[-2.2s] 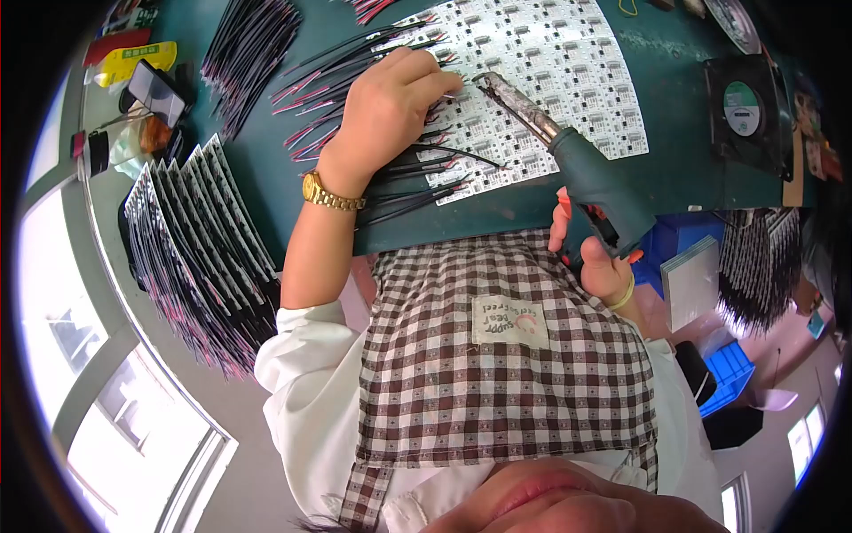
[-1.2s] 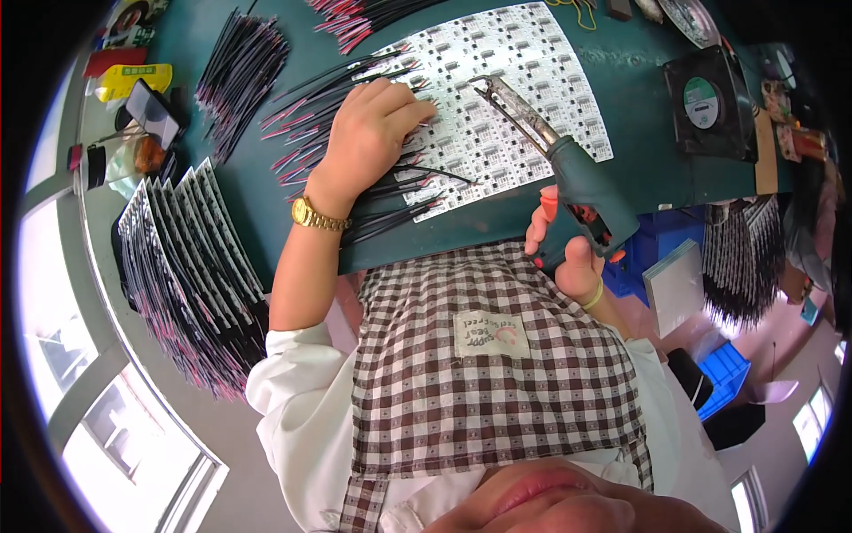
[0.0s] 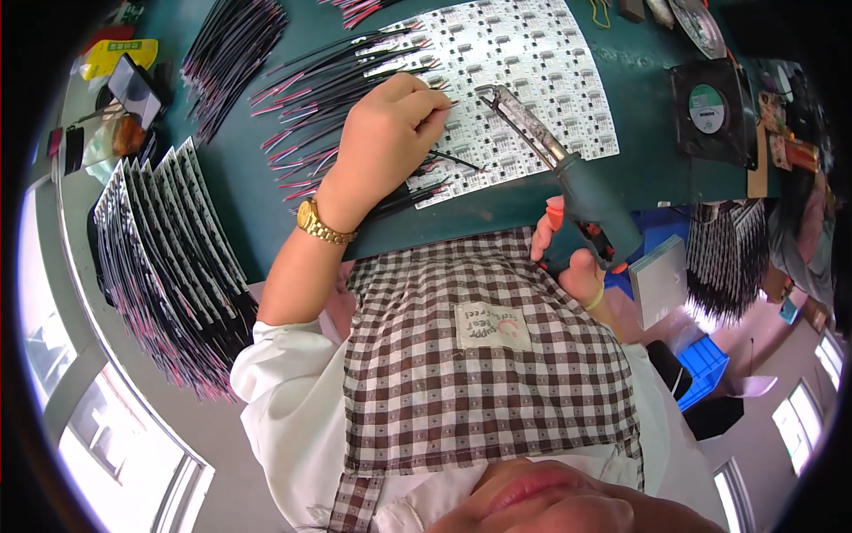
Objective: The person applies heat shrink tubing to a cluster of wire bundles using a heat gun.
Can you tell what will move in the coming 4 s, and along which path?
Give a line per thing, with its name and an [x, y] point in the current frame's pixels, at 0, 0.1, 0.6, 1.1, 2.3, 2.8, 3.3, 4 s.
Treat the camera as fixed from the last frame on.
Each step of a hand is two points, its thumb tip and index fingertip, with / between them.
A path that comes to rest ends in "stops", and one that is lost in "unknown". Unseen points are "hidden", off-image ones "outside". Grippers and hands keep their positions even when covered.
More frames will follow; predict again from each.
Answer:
dark green soldering gun: [578, 179] [569, 182] [555, 185] [585, 189] [565, 187] [557, 186] [570, 188] [567, 190]
left hand: [443, 114]/[444, 105] [440, 113]/[443, 105] [437, 114]/[442, 109] [437, 113]/[444, 107] [421, 110]/[444, 104] [421, 111]/[444, 105] stops
right hand: [584, 261]/[548, 197] [571, 263]/[541, 207] [556, 261]/[537, 223] [586, 261]/[550, 226] [567, 265]/[541, 234] [558, 269]/[543, 227] [573, 271]/[544, 209] [572, 266]/[545, 227]

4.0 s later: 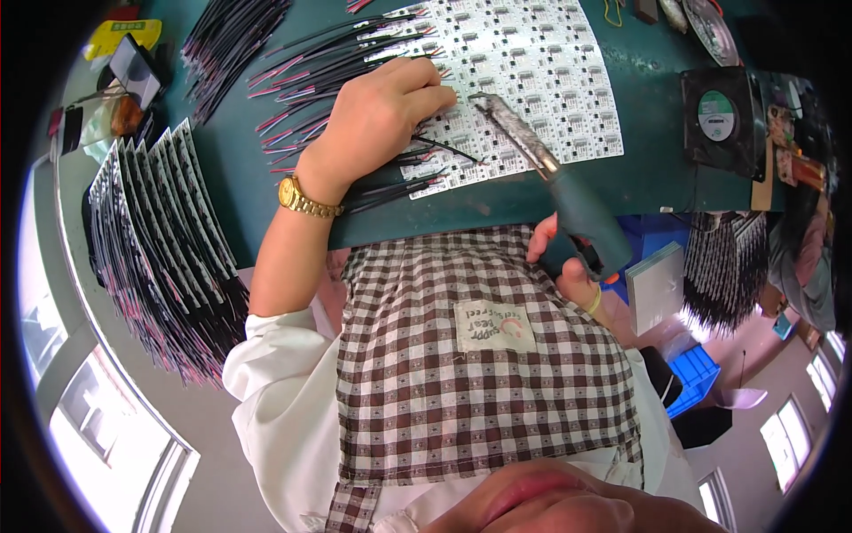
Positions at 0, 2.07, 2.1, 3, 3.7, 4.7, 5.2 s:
dark green soldering gun: [567, 188] [609, 183] [613, 181] [590, 178] [593, 196] [564, 204] [587, 203]
small bunch of black wires: hidden hidden hidden [454, 145] [449, 120] [435, 117] [437, 108]
left hand: [420, 104]/[446, 98] [282, 15]/outside [307, 26]/outside [441, 140]/[462, 124] [443, 127]/[456, 112] [451, 121]/[441, 113] [451, 121]/[442, 111]
right hand: [567, 267]/[541, 225] [605, 245]/[573, 187] [608, 245]/[575, 186] [593, 253]/[560, 194] [586, 275]/[559, 206] [561, 279]/[545, 238] [594, 283]/[561, 217]

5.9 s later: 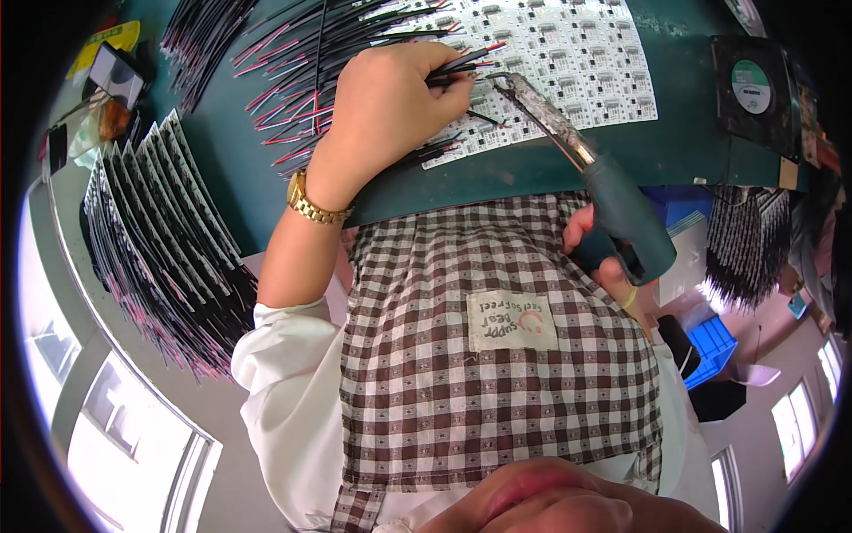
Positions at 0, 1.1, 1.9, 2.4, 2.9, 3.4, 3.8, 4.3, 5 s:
dark green soldering gun: [606, 177] [639, 191] [625, 179] [630, 178] [637, 180] [637, 188] [614, 201] [605, 196] [615, 198]
small bunch of black wires: [450, 68] [449, 70] outside [443, 93] [455, 124] [438, 114] [449, 115] [449, 116] [452, 98]
left hand: [460, 85]/[451, 64] [463, 87]/[456, 62] outside [454, 99]/[456, 79] [447, 128]/[463, 105] [461, 118]/[448, 108] [470, 111]/[443, 110] [463, 111]/[445, 107] [473, 108]/[455, 100]
right hand: [605, 271]/[574, 209] [625, 288]/[596, 198] [621, 269]/[592, 187] [624, 274]/[598, 184] [630, 271]/[600, 184] [626, 282]/[597, 191] [619, 288]/[587, 223] [608, 285]/[580, 229] [626, 293]/[590, 237]

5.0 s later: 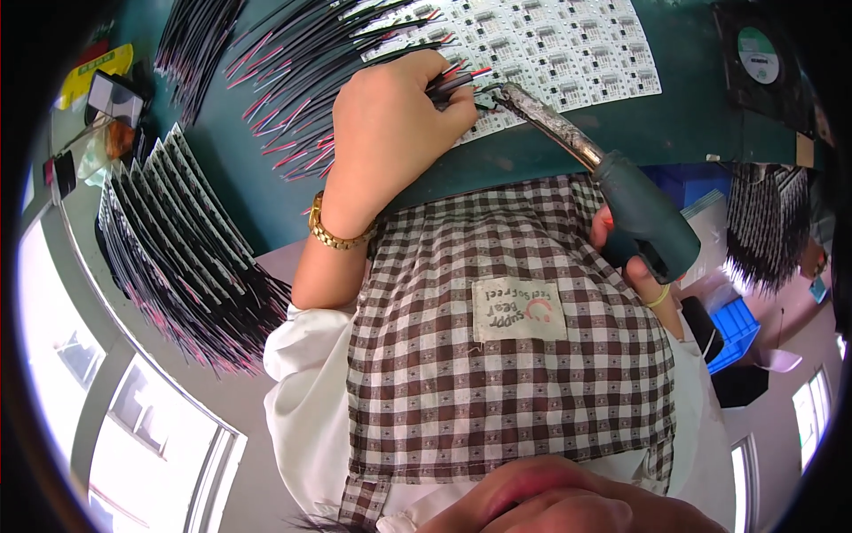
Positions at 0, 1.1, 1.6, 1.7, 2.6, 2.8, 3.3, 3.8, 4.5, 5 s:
dark green soldering gun: [618, 177] [617, 187] [647, 174] [644, 172] [637, 204] [640, 212] [642, 203] [625, 225] [622, 231] [647, 234]
small bunch of black wires: [441, 89] [443, 83] [440, 100] [403, 69] [477, 159] [472, 163] [465, 160] [459, 141] [470, 134] [464, 122]
left hand: [463, 96]/[445, 91] [458, 97]/[437, 92] [459, 102]/[447, 89] [428, 78]/[428, 55] [475, 147]/[485, 125] [473, 143]/[479, 127] [462, 149]/[476, 134] [475, 135]/[471, 126] [482, 131]/[474, 124] [484, 123]/[472, 109]
right hand: [634, 276]/[596, 219] [622, 276]/[599, 225] [646, 270]/[611, 182] [642, 266]/[611, 181] [638, 296]/[617, 206] [626, 291]/[613, 216] [636, 288]/[614, 224] [592, 230]/[602, 233] [589, 266]/[598, 228] [618, 235]/[609, 247]

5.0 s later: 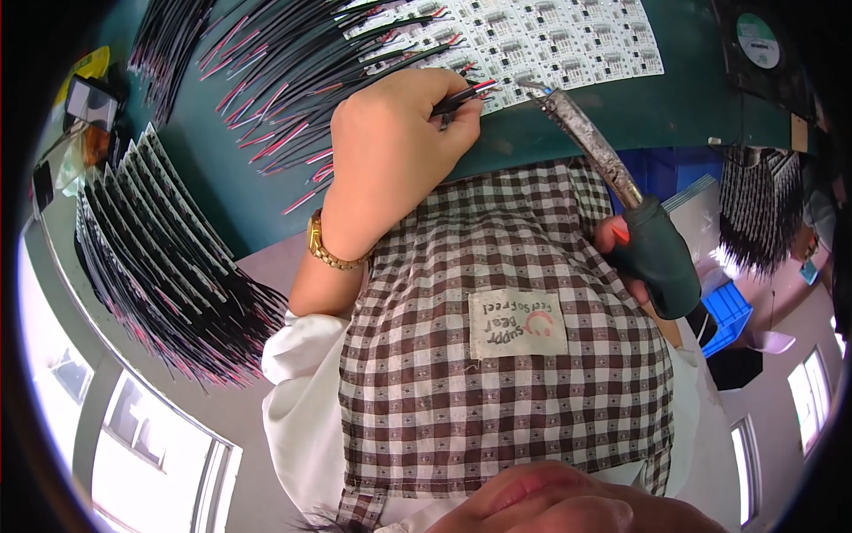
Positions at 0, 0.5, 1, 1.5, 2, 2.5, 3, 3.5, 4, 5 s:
dark green soldering gun: [647, 221] [629, 213] [626, 212] [644, 220] [631, 216] [649, 205] [665, 181] [659, 201] [633, 203] [638, 209]
small bunch of black wires: [449, 104] [452, 107] [451, 105] [460, 110] [452, 99] [450, 114] [483, 96] [485, 105] [484, 106] [469, 91]
left hand: [471, 105]/[457, 90] [468, 109]/[458, 93] [468, 107]/[458, 91] [466, 111]/[459, 90] [470, 106]/[463, 85] [460, 115]/[451, 104] [487, 93]/[467, 72] [502, 96]/[499, 93] [501, 95]/[496, 94] [502, 97]/[492, 87]
right hand: [617, 224]/[607, 236] [619, 199]/[605, 234] [604, 195]/[596, 239] [616, 217]/[610, 247] [619, 209]/[608, 238] [620, 231]/[597, 217] [660, 281]/[624, 176] [664, 231]/[624, 191] [632, 286]/[612, 211] [623, 234]/[610, 223]

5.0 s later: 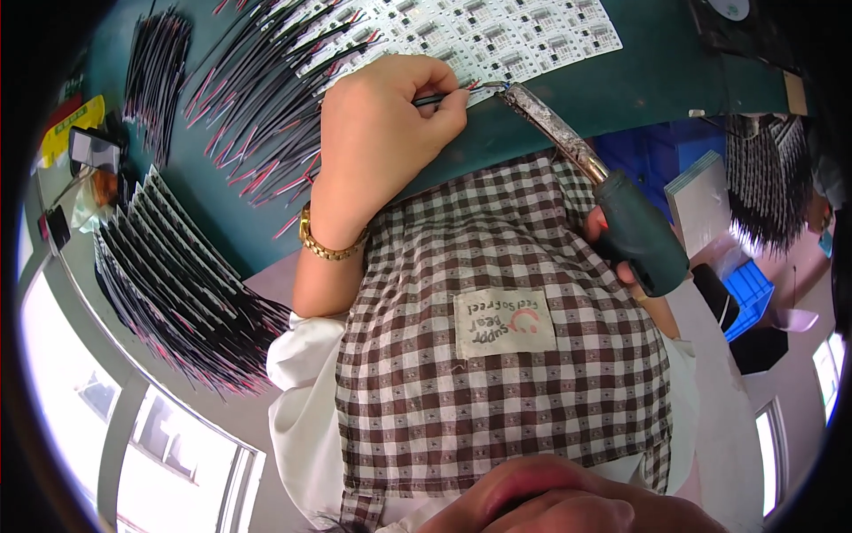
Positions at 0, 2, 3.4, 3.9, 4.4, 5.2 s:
dark green soldering gun: [619, 195] outside [677, 52] [683, 58] [679, 60] outside
white circuit board panel: [446, 20] [416, 8] [412, 62] stops
thick bunch of black wires: hidden hidden [161, 89] [129, 157] [124, 147] [292, 5]
left hand: [459, 100]/[447, 92] [392, 151]/[363, 84] [190, 82]/[179, 81] [103, 157]/[97, 160] [117, 133]/[121, 132] [313, 2]/[299, 5]
right hand: [602, 223]/[594, 212] [676, 22]/outside [644, 131]/[619, 58] [650, 139]/[629, 67] [645, 139]/[622, 65] [581, 131]/[549, 52]

